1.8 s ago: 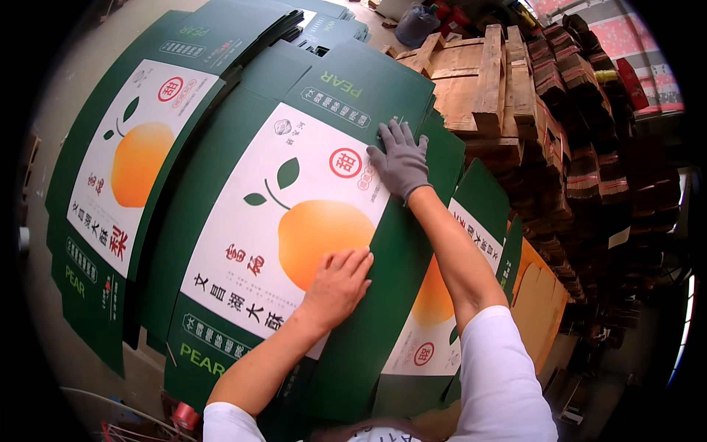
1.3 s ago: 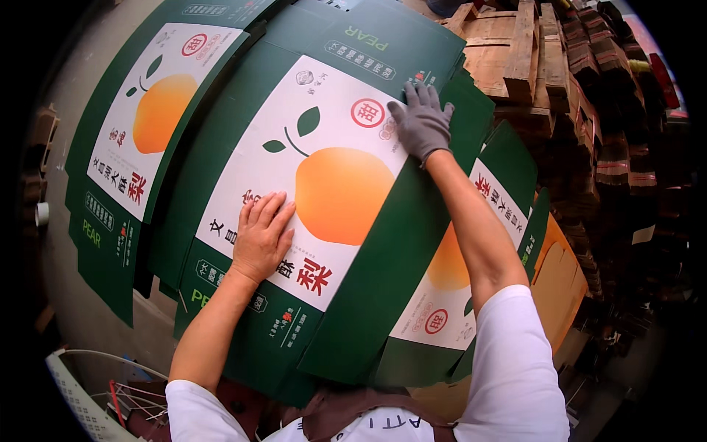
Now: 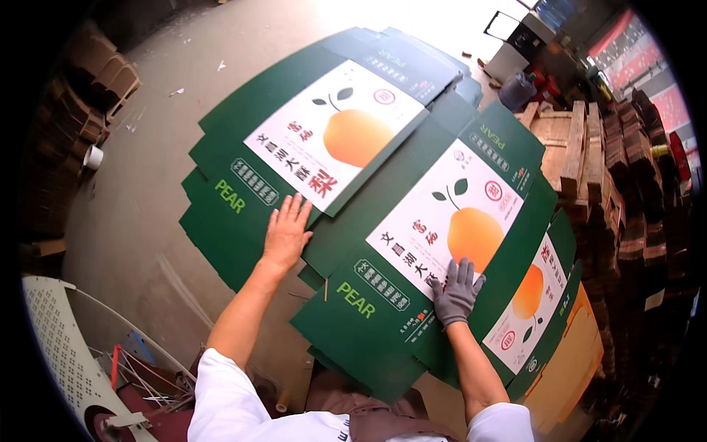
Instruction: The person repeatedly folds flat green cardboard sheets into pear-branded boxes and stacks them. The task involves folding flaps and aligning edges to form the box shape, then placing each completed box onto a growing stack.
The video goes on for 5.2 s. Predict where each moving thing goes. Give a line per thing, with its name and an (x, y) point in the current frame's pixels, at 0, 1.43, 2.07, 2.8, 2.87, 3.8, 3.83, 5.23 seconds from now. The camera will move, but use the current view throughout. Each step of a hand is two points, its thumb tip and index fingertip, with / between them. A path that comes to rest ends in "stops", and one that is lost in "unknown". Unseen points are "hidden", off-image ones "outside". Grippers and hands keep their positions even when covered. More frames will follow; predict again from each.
green PEAR-printed cardboard sheet: (328, 137) (453, 242) (455, 216) (473, 216) stops
green cardboard sheet with rounded flaps and brown back: (574, 354) (574, 354) (574, 354) (558, 373) (560, 375) (586, 375) (593, 373) (514, 312)
left hand: (306, 235)/(306, 203) (434, 350)/(443, 334) (409, 310)/(423, 294) (511, 390)/(504, 386) (511, 388)/(504, 385) (546, 405)/(542, 408) (549, 404)/(545, 408) (468, 389)/(461, 389)
right hand: (432, 281)/(455, 261) (477, 301)/(474, 302) (476, 290)/(471, 288) (504, 403)/(499, 404) (505, 404)/(499, 405) (617, 416)/(618, 413) (630, 410)/(631, 406) (552, 227)/(552, 231)

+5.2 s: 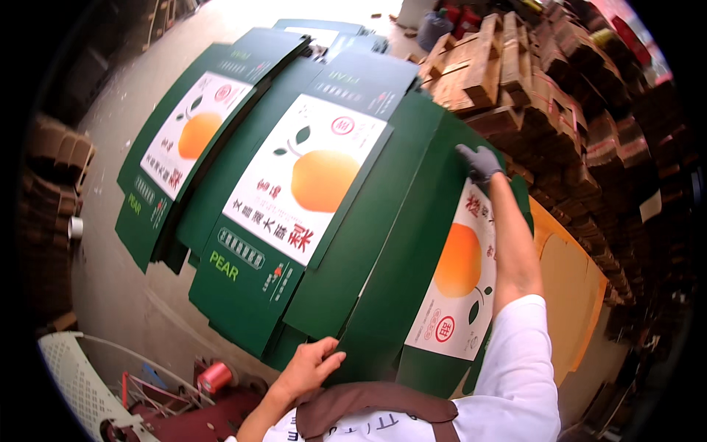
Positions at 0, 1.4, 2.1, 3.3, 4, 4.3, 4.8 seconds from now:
green PEAR-printed cardboard sheet: (296, 177) (288, 203) (287, 203) (303, 171) stops
green cardboard sheet with rounded flaps and brown back: (442, 260) (440, 247) (439, 245) (419, 219) (416, 219) (431, 232) (431, 236)
left hand: (341, 356)/(335, 356) (319, 308)/(318, 278) (314, 307)/(319, 277) (315, 306)/(314, 280) (316, 305)/(312, 279) (344, 235)/(349, 211) (350, 230)/(354, 207)
right hand: (457, 146)/(469, 153) (459, 119)/(474, 114) (455, 120)/(470, 117) (432, 130)/(464, 116) (427, 132)/(455, 116) (425, 132)/(457, 117) (455, 124)/(449, 130)

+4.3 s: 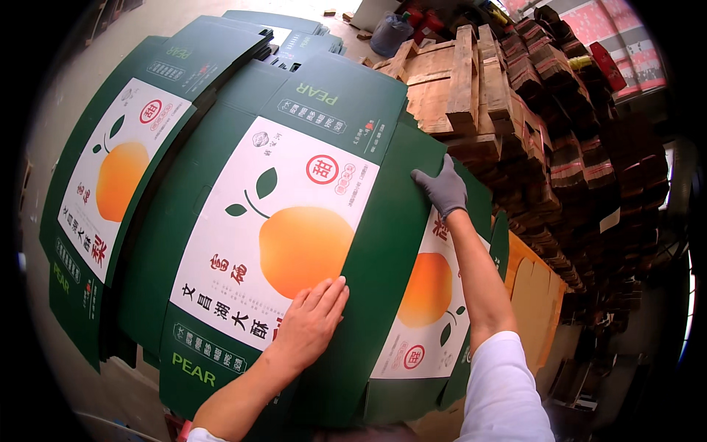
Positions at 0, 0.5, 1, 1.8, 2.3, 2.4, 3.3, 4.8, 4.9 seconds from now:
green PEAR-printed cardboard sheet: (114, 177) (114, 177) (114, 177) (114, 177) (114, 177) (114, 177) (114, 222) (295, 236) (295, 236)
green cardboard sheet with rounded flaps and brown back: (536, 309) (536, 309) (536, 309) (536, 309) (536, 309) (536, 309) (536, 309) (553, 357) (554, 354)
left hand: (338, 319)/(343, 292) (342, 309)/(344, 281) (347, 311)/(350, 282) (262, 296)/(262, 268) (271, 284)/(271, 258) (267, 279)/(267, 253) (145, 334)/(140, 314) (465, 378)/(455, 374) (466, 370)/(457, 367)
right hand: (415, 174)/(448, 153) (447, 163)/(436, 168) (373, 197)/(382, 179) (352, 141)/(369, 120) (302, 254)/(319, 222) (290, 283)/(306, 250) (283, 303)/(309, 276) (474, 384)/(475, 386) (474, 383)/(475, 384)

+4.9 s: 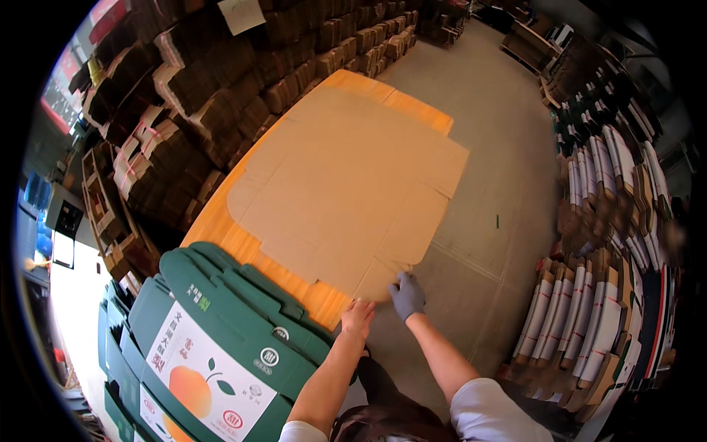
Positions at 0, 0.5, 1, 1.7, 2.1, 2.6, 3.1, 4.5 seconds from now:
green PEAR-printed cardboard sheet: (166, 420) (166, 420) (166, 420) (166, 420) (166, 420) (166, 420) (207, 441) (207, 438)
green cardboard sheet with rounded flaps and brown back: (348, 188) (331, 234) (201, 130) (245, 354) (249, 348) (236, 311) (238, 303) (236, 296)
left hand: (360, 298)/(359, 299) (352, 339)/(351, 343) (186, 405)/(199, 401) outside outside outside outside outside
right hand: (393, 283)/(400, 278) (470, 200)/(458, 201) (65, 279)/(61, 236) (161, 320)/(162, 300) (153, 329)/(163, 322) (123, 318)/(127, 311) stops

